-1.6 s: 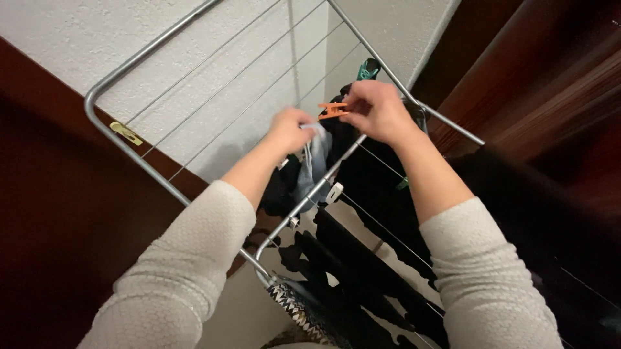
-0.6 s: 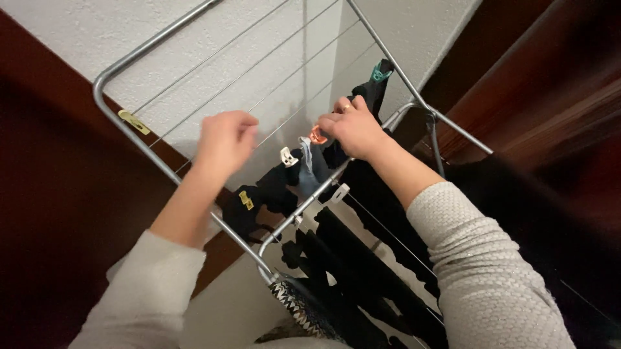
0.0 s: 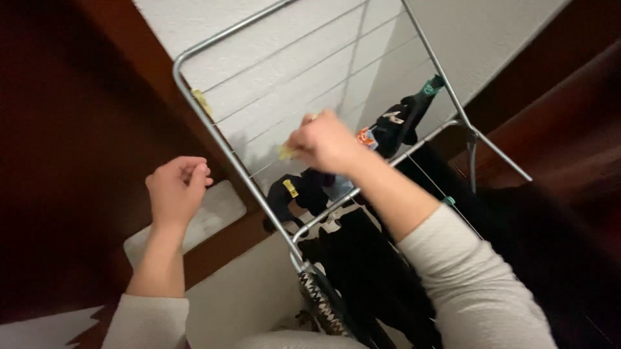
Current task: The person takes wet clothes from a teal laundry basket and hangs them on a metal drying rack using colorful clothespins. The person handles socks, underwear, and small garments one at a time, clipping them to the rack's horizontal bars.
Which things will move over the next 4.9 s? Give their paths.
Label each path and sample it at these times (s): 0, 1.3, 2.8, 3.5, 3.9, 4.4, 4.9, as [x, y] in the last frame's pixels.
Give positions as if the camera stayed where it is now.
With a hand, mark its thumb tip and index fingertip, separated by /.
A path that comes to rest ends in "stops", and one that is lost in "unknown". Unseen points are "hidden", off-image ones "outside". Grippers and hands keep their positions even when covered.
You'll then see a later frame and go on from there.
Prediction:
yellow clothespin: [286, 152] [233, 152] stops
left hand: [202, 169]/[205, 162] [234, 256]/[245, 251] outside outside outside outside [410, 308]/[417, 296]
right hand: [291, 157]/[291, 151] outside outside outside outside outside outside

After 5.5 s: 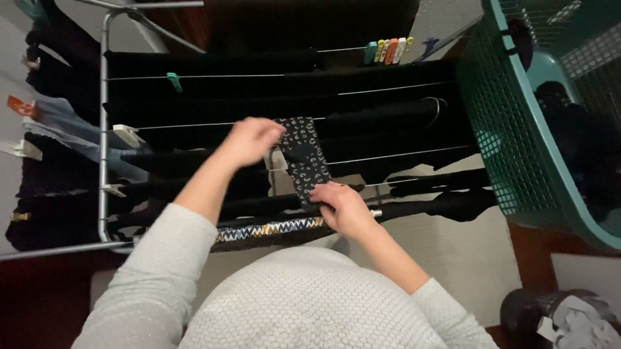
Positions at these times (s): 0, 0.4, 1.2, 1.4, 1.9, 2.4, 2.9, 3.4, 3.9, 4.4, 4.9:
teal laundry basket: [548, 111] [548, 111] [548, 111] [548, 111] [576, 108] [336, 17] [138, 89] [131, 136] [139, 141] stops
black leopard-print sock: [305, 160] [311, 180] [306, 175] [287, 173] stops
black leopard-print sock: [553, 97] [553, 97] [553, 97] [553, 97] [553, 97] [553, 97] [553, 97] [173, 103] [244, 57] [363, 116] [333, 171]
left hand: [276, 130]/[284, 127] [319, 139]/[304, 153] [296, 177]/[295, 162] [277, 174]/[281, 166] [296, 160]/[296, 144] [267, 85]/[241, 44] [18, 175]/outside [0, 210]/outside [93, 119]/[67, 68] [384, 190]/[378, 191] [352, 206]/[337, 188]
right hand: [322, 206]/[311, 200] [319, 209]/[312, 205] [507, 182]/[510, 183] [619, 203]/outside [617, 218]/outside [337, 137]/[381, 111] [266, 24]/[261, 13] [163, 107]/[159, 97] outside [420, 30]/[446, 13] [335, 154]/[335, 160]

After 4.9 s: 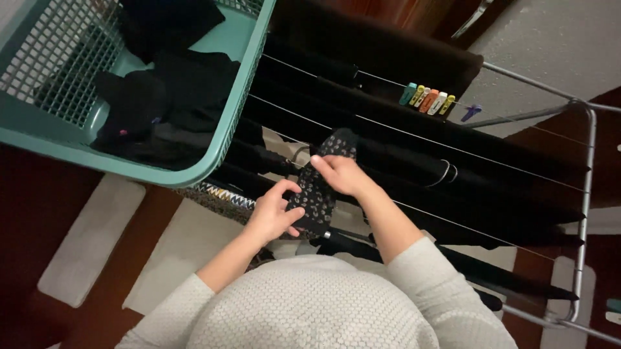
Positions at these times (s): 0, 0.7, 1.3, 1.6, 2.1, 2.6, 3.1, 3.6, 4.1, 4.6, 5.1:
black leopard-print sock: [322, 182] [319, 172] [300, 174] [298, 168] stops
black sock with white lettering: hidden hidden [192, 73] [208, 78] outside [325, 61] [374, 170] [364, 231] [365, 205] [365, 193] [452, 229]
left hand: [301, 212]/[299, 190] [296, 205]/[297, 191] [166, 76]/[171, 74] [230, 105]/[225, 89] outside unknown
right hand: [314, 159]/[318, 168] [291, 170]/[298, 180] [311, 180]/[309, 170] [307, 177]/[317, 161] [298, 134]/[300, 125] [307, 132]/[317, 101] [362, 253]/[366, 252] [364, 263]/[368, 260] [389, 248]/[375, 238] [369, 201]/[369, 181] [458, 236]/[456, 226]

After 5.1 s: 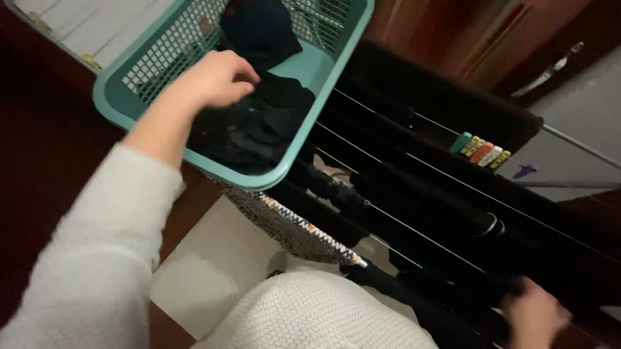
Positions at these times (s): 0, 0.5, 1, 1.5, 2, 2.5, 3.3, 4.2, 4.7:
black sock with white lettering: [500, 289] [464, 252] [489, 274] [519, 298] stops
black sock with pink and blue motifs: [225, 116] [217, 101] [297, 135] [418, 188] [405, 247] [404, 239] [376, 210] [364, 208] [364, 208]
black sock with pink and blue motifs: hidden hidden hidden hidden hidden hidden [281, 103] [369, 78] [413, 173]
left hand: [251, 90]/[258, 83] [220, 70]/[217, 61] unknown
right hand: [507, 298]/[506, 287] [448, 242]/[458, 234] [358, 133]/[388, 89] [416, 234]/[402, 219] [398, 261]/[393, 261] [395, 263]/[384, 272] [384, 216]/[385, 198] [384, 150]/[383, 131] [454, 186]/[486, 176]

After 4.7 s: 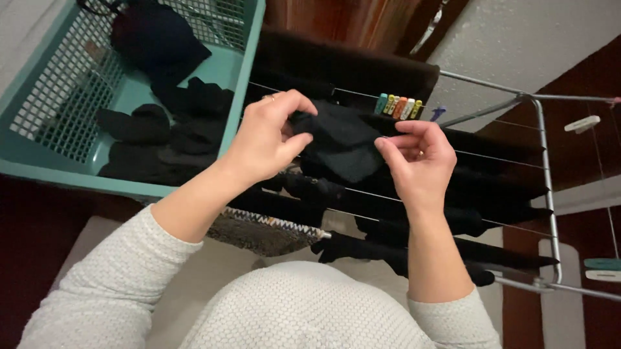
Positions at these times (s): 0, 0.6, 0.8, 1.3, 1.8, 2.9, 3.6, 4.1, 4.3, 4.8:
black sock with pink and blue motifs: [340, 141] [390, 180] [400, 174] [426, 193] [365, 215] [357, 199] [348, 196] stops
black sock with white lettering: hidden hidden hidden hidden hidden [199, 105] [205, 100] [140, 14] [204, 3] [339, 110]
left hand: [309, 138]/[314, 113] [428, 121]/[409, 121] [451, 145]/[441, 142] [494, 157]/[475, 154] [392, 156]/[378, 161] [381, 196]/[359, 208] [176, 118]/[195, 117] outside outside [352, 37]/[339, 18]
right hand: [375, 140]/[396, 123] [406, 181]/[396, 152] [425, 215]/[417, 174] [431, 225]/[406, 179] [371, 232]/[373, 230] [378, 216]/[372, 216] [353, 187]/[360, 182] [307, 164]/[310, 154] [278, 131]/[296, 97] [345, 210]/[348, 212]

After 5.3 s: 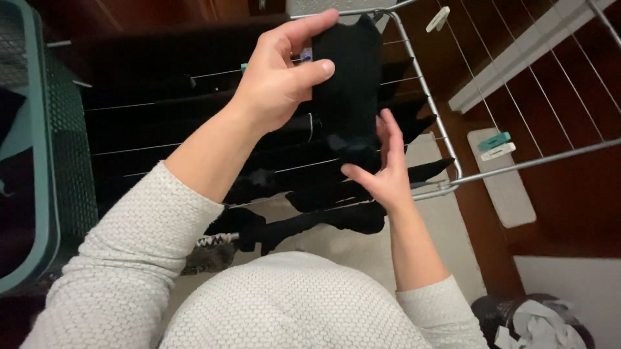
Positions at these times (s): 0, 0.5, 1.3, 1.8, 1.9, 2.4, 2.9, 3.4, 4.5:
black sock with white lettering: [325, 172] [325, 172] [325, 172] [376, 150] [404, 143] [430, 141] stops
black sock with pink and blue motifs: [258, 181] [258, 181] [258, 181] [260, 185] [262, 185] [275, 182] stops
black sock with white lettering: [347, 92] [328, 172] [322, 165] [355, 161] [382, 155] [376, 159] hidden hidden hidden
black sock with gray toe and small logo: outside outside outside outside outside outside outside outside [80, 180]
left hand: [331, 68]/[334, 17] [335, 132]/[329, 152] [326, 159]/[314, 181] [273, 175]/[274, 166] [261, 178]/[261, 168] [136, 178]/[148, 163] [32, 256]/[50, 195] outside [15, 152]/[10, 169]
right hand: [343, 166]/[377, 119] [335, 203]/[335, 199] [341, 182]/[340, 179] [367, 156]/[364, 151] [398, 152]/[393, 145] [373, 156]/[366, 142] [239, 168]/[235, 157] [191, 193]/[187, 184] [155, 168]/[160, 152]

